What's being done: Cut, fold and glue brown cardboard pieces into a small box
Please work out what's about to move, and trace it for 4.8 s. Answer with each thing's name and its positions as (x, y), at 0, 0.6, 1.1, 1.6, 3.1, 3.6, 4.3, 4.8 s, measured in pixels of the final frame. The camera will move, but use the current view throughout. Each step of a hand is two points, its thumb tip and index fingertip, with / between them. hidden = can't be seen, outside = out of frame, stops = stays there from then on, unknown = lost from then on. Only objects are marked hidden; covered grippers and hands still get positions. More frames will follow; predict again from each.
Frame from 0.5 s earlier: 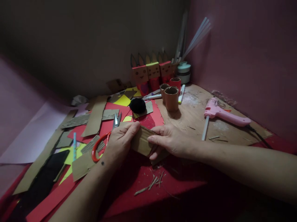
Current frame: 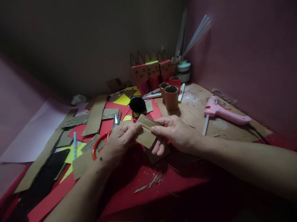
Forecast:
folded brown cardboard piece: (147, 131) (142, 128) (145, 124) (135, 117) (146, 121) (144, 118) (128, 118) (141, 120)
folded brown cardboard piece: (157, 155) (157, 155) (157, 155) (157, 155) (157, 155) (157, 155) (157, 155) (145, 139)
left hand: (142, 125)/(136, 140) (140, 120)/(143, 126) (149, 139)/(140, 107) (133, 116)/(144, 124) (136, 122)/(135, 108) (139, 122)/(138, 107) (128, 115)/(129, 112) (135, 123)/(138, 121)
right hand: (148, 131)/(148, 135) (148, 130)/(142, 114) (150, 124)/(145, 112) (152, 125)/(146, 111) (150, 126)/(151, 121) (149, 126)/(151, 121) (155, 137)/(149, 128) (155, 145)/(158, 147)

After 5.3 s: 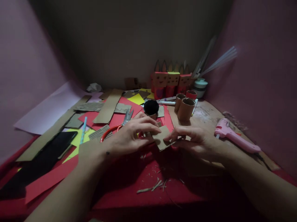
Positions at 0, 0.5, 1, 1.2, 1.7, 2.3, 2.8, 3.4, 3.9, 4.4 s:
folded brown cardboard piece: (162, 138) (169, 148) (158, 136) (157, 133) (155, 125) (175, 110) (167, 118) (165, 131) (164, 137) (170, 137)
left hand: (157, 139)/(165, 138) (161, 143)/(169, 142) (142, 111)/(141, 121) (140, 111)/(140, 119) (141, 110)/(141, 115) (156, 122)/(156, 108) (159, 131)/(155, 121) (157, 129)/(161, 119) (154, 138)/(170, 135) (166, 136)/(165, 139)
right hand: (172, 143)/(168, 145) (182, 152)/(180, 160) (176, 149)/(171, 154) (176, 145)/(169, 153) (175, 131)/(172, 130) (188, 114)/(185, 107) (175, 126)/(172, 117) (168, 137)/(164, 119) (171, 132)/(163, 127) (168, 136)/(164, 133)

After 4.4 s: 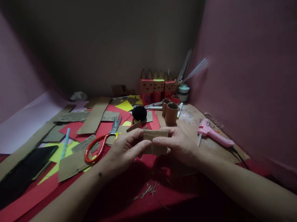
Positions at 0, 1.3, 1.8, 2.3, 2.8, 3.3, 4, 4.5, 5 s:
folded brown cardboard piece: (155, 141) (163, 135) (167, 132) (168, 129) (169, 129) (170, 128) (169, 129) stops
scissors with red and yellow handles: (111, 134) (112, 135) (97, 131) (137, 158) (142, 157) (139, 161) (143, 162) stops
left hand: (151, 141)/(151, 144) (113, 141)/(105, 142) (110, 146)/(105, 146) (134, 171)/(138, 146) (139, 169)/(143, 150) (133, 174)/(136, 148) (141, 172)/(142, 145) (138, 174)/(141, 152) (133, 180)/(137, 156)
right hand: (153, 141)/(150, 138) (159, 130)/(159, 128) (164, 127)/(161, 122) (166, 123)/(163, 118) (166, 125)/(162, 116) (167, 122)/(167, 117) (166, 123)/(165, 117) stops

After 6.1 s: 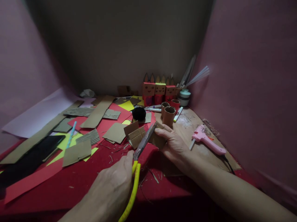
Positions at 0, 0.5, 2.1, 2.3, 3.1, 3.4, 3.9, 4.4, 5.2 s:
folded brown cardboard piece: (157, 135) (158, 136) (154, 141) (153, 142) (142, 155) (141, 156) (143, 156) (146, 151) (149, 150)
scissors with red and yellow handles: (136, 160) (138, 157) (119, 139) (120, 138) (119, 130) (117, 134) (116, 133) (120, 133) (132, 138)
left hand: (129, 172)/(136, 156) (126, 170)/(134, 151) (125, 151)/(127, 149) (133, 147)/(132, 149) (138, 142)/(132, 143) (134, 145)/(134, 133) (136, 145)/(135, 136) (138, 141)/(132, 131) (144, 154)/(140, 140)
right hand: (155, 130)/(154, 123) (155, 132)/(155, 124) (151, 135)/(153, 132) (151, 136)/(151, 132) (143, 152)/(141, 147) (142, 154)/(141, 151) (142, 153)/(140, 153) (146, 143)/(148, 144) (145, 146)/(144, 140)

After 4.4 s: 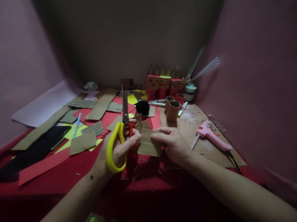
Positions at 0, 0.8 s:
scissors with red and yellow handles: (124, 125) (136, 130)
left hand: (142, 133)/(136, 123) (148, 146)/(144, 133)

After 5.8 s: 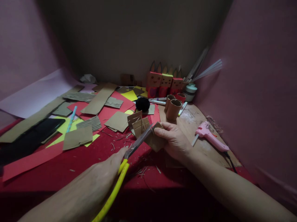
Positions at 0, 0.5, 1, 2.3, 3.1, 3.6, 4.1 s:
folded brown cardboard piece: (155, 138) (155, 139) (155, 140) (131, 150) (140, 153) (146, 140) (148, 140)
scissors with red and yellow handles: hidden (127, 159) (118, 138) (114, 133) (121, 133) hidden hidden
right hand: (153, 129)/(153, 129) (152, 132)/(152, 132) (153, 131)/(153, 132) (140, 164)/(130, 148) (133, 162)/(133, 155) (142, 143)/(141, 140) (144, 143)/(141, 140)

